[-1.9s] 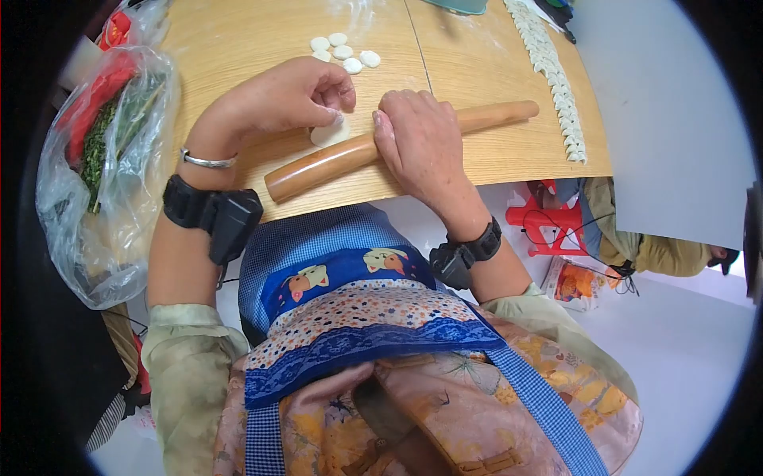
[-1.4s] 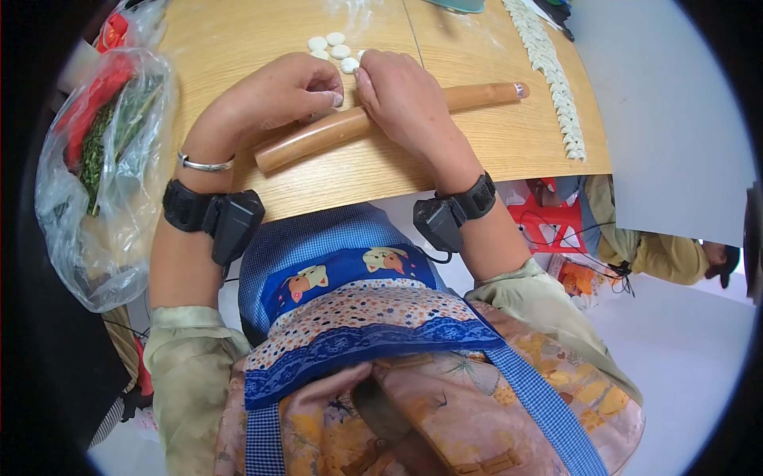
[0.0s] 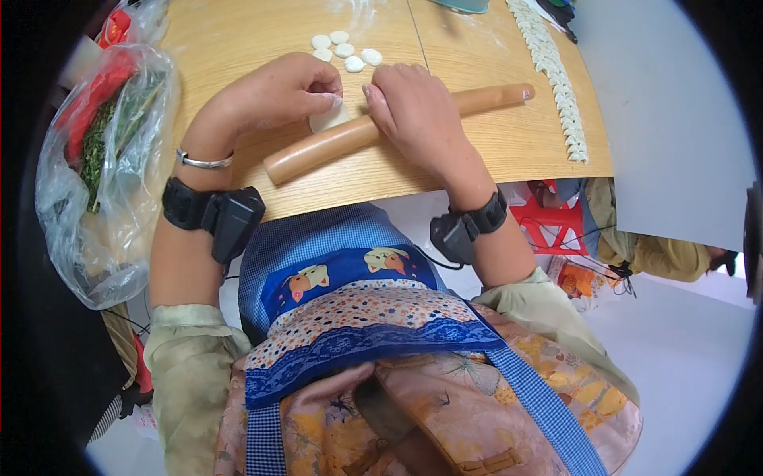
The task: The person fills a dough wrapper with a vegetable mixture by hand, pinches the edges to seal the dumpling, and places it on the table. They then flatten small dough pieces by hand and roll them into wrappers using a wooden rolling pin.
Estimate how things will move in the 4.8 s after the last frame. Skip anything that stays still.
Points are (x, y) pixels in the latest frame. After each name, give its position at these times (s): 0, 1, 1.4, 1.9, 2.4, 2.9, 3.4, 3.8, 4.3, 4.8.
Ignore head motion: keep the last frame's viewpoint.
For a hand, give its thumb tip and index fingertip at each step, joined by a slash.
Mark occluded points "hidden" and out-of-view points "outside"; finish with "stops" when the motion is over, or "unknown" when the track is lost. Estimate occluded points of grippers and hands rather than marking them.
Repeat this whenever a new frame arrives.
wooden rolling pin: (401, 123) (404, 132) (393, 112) (406, 129) (405, 132) (394, 113) (405, 133) (405, 135) (392, 107) (406, 139)
left hand: (334, 101)/(329, 103) (330, 119)/(332, 116) (335, 98)/(331, 99) (318, 116)/(329, 102) (327, 110)/(328, 106) (335, 106)/(324, 107) (322, 120)/(319, 115) (335, 112)/(329, 113) (337, 97)/(323, 105) (329, 121)/(326, 118)
right hand: (367, 94)/(382, 93) (376, 112)/(387, 111) (359, 70)/(369, 70) (377, 107)/(389, 108) (378, 110)/(388, 111) (357, 72)/(369, 74) (378, 112)/(389, 115) (378, 115)/(388, 115) (347, 59)/(362, 64) (377, 121)/(389, 123)

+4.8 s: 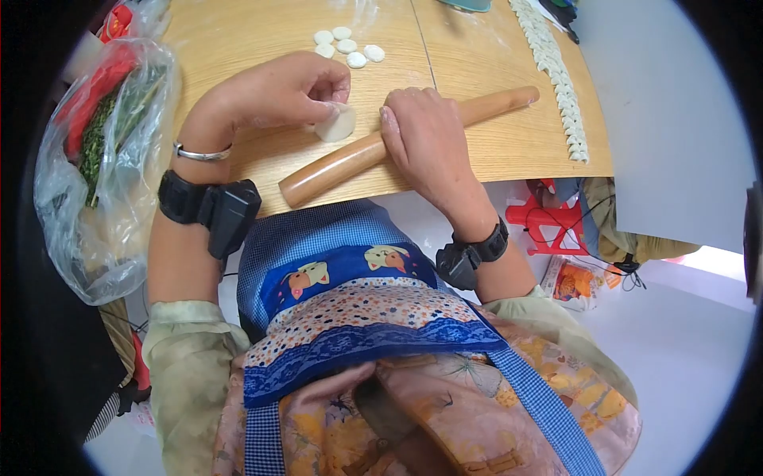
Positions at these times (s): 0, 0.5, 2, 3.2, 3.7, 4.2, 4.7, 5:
wooden rolling pin: (410, 134) (400, 114) (408, 129) stops
left hand: (333, 115)/(330, 112) (342, 100)/(328, 103) (328, 108)/(329, 105) (331, 111)/(330, 105) stops
right hand: (381, 116)/(393, 118) (359, 75)/(371, 77) (376, 107)/(386, 109) (381, 111)/(390, 111) (380, 110)/(388, 111) stops

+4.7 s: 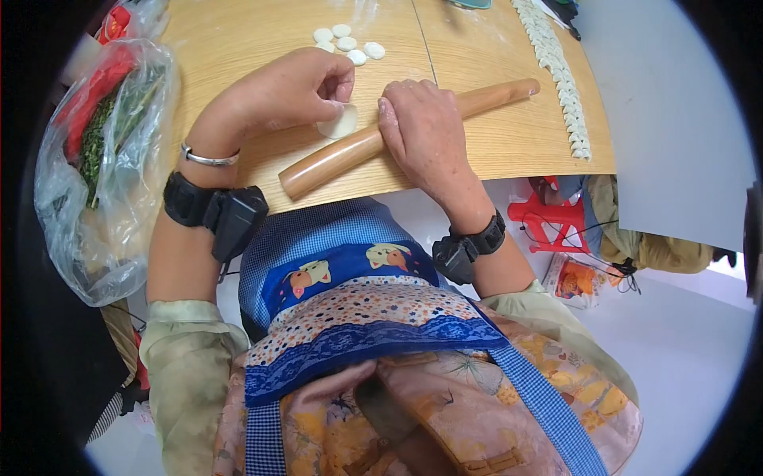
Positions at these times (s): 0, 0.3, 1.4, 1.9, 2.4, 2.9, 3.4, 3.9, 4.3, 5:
wooden rolling pin: (409, 127) (407, 125) (405, 114) (408, 119) (401, 105) (406, 118) (401, 101) (409, 121) (399, 101) (413, 125)
thin round dough wrapper: (339, 123) (330, 125) (336, 113) (340, 120) (325, 111) (329, 122) (323, 108) (328, 115) (325, 104) (332, 123)
left hand: (335, 111)/(335, 105) (335, 108)/(332, 105) (340, 98)/(329, 98) (343, 106)/(333, 100) (335, 102)/(322, 102) (330, 106)/(325, 102) (340, 97)/(329, 103) (328, 101)/(321, 99) (338, 83)/(326, 95) (332, 108)/(328, 109)
right hand: (380, 108)/(389, 109) (377, 103)/(387, 106) (370, 82)/(380, 83) (372, 96)/(385, 100) (352, 78)/(364, 80) (361, 107)/(375, 107) (347, 76)/(359, 77) (368, 115)/(379, 111) (349, 79)/(359, 74) (373, 113)/(381, 111)

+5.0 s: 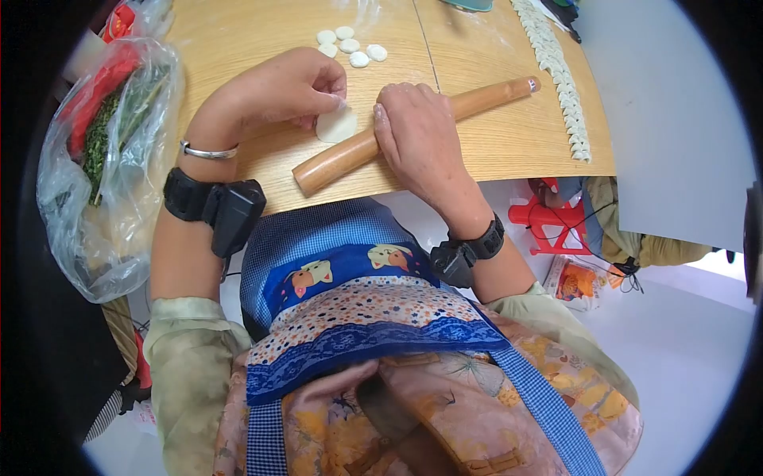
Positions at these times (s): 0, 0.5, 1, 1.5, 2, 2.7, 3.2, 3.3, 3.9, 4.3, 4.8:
wooden rolling pin: (416, 126) (406, 101) (418, 125) (406, 102) (417, 125) (409, 99) (419, 123) (416, 117) (417, 109) (418, 112) (414, 103)
thin round dough wrapper: (336, 124) (330, 109) (335, 132) (331, 109) (338, 113) (328, 111) (333, 127) (333, 126) (334, 120) (335, 123) (330, 117)
right hand: (377, 114)/(385, 112) (354, 68)/(363, 70) (377, 115)/(385, 113) (355, 75)/(364, 76) (378, 118)/(387, 114) (354, 69)/(364, 71) (377, 113)/(386, 111) (371, 103)/(379, 101) (368, 94)/(378, 96) (372, 97)/(382, 99) (364, 84)/(374, 85)

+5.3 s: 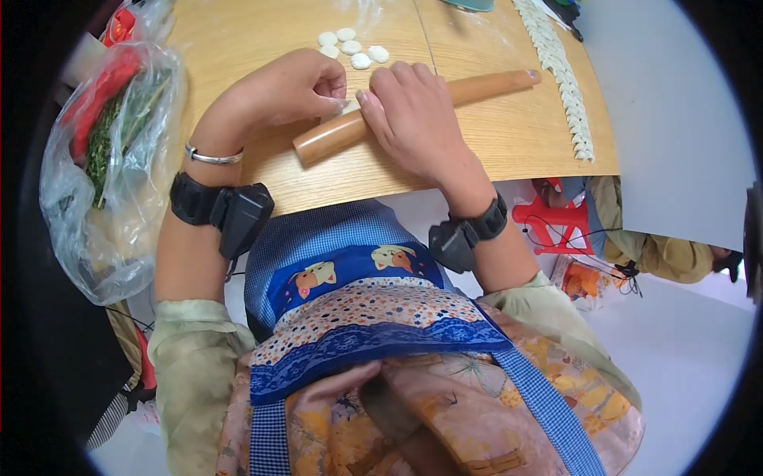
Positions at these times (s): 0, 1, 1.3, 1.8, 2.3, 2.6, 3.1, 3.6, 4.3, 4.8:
wooden rolling pin: (416, 107) (422, 111) (422, 106) (425, 115) (428, 124) (430, 123) (429, 120) (445, 122) (454, 119) (459, 117)
thin round dough wrapper: (340, 112) (329, 117) (331, 114) (337, 126) (336, 127) (331, 131) (332, 132) (328, 130) (313, 138) (305, 128)
left hand: (333, 105)/(329, 101) (334, 106)/(331, 103) (334, 102)/(329, 100) (335, 110)/(333, 109) (329, 107)/(326, 105) (330, 117)/(333, 109) (333, 110)/(332, 105) (329, 115)/(327, 108) (309, 123)/(307, 117) (302, 118)/(311, 110)
right hand: (361, 101)/(379, 92) (369, 100)/(383, 92) (367, 97)/(381, 90) (370, 106)/(383, 98) (377, 131)/(393, 121) (373, 126)/(390, 116) (378, 135)/(391, 123) (387, 142)/(397, 128) (395, 143)/(407, 136) (398, 142)/(410, 136)

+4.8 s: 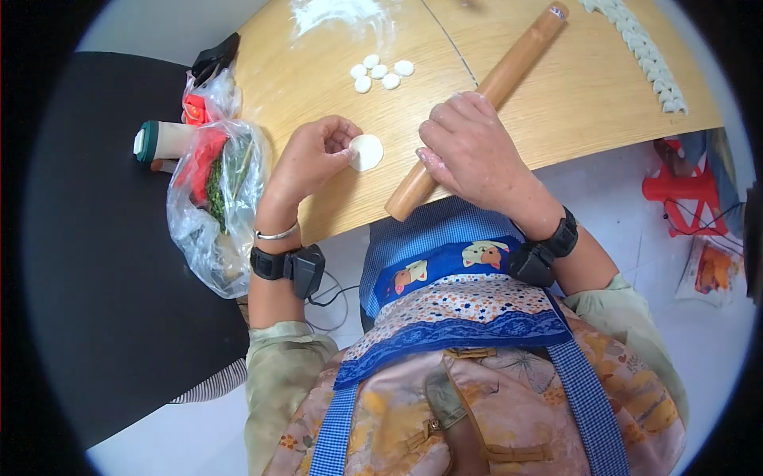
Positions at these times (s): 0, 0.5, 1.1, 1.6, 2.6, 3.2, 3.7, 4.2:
wooden rolling pin: (479, 107) (477, 104) (478, 105) (475, 107) (463, 104) (424, 124) (406, 135) (422, 128)
thin round dough wrapper: (365, 152) (298, 86) (276, 72) (276, 72) (276, 72) (276, 72) hidden hidden
small dough piece: (362, 84) (362, 84) (359, 77) (363, 115) (385, 157) (385, 163) (374, 161) (375, 158)
left hand: (351, 150)/(357, 140) (291, 91)/(290, 90) (365, 81)/(353, 72) (364, 122)/(358, 111) (383, 159)/(378, 158) (367, 164)/(364, 158) (363, 154)/(361, 159) (358, 167)/(359, 158)
right hand: (423, 152)/(434, 143) (422, 156)/(433, 144) (422, 155)/(432, 143) (423, 156)/(434, 146) (411, 152)/(419, 141) (379, 148)/(386, 142) (359, 131)/(374, 126) (384, 118)/(389, 112)

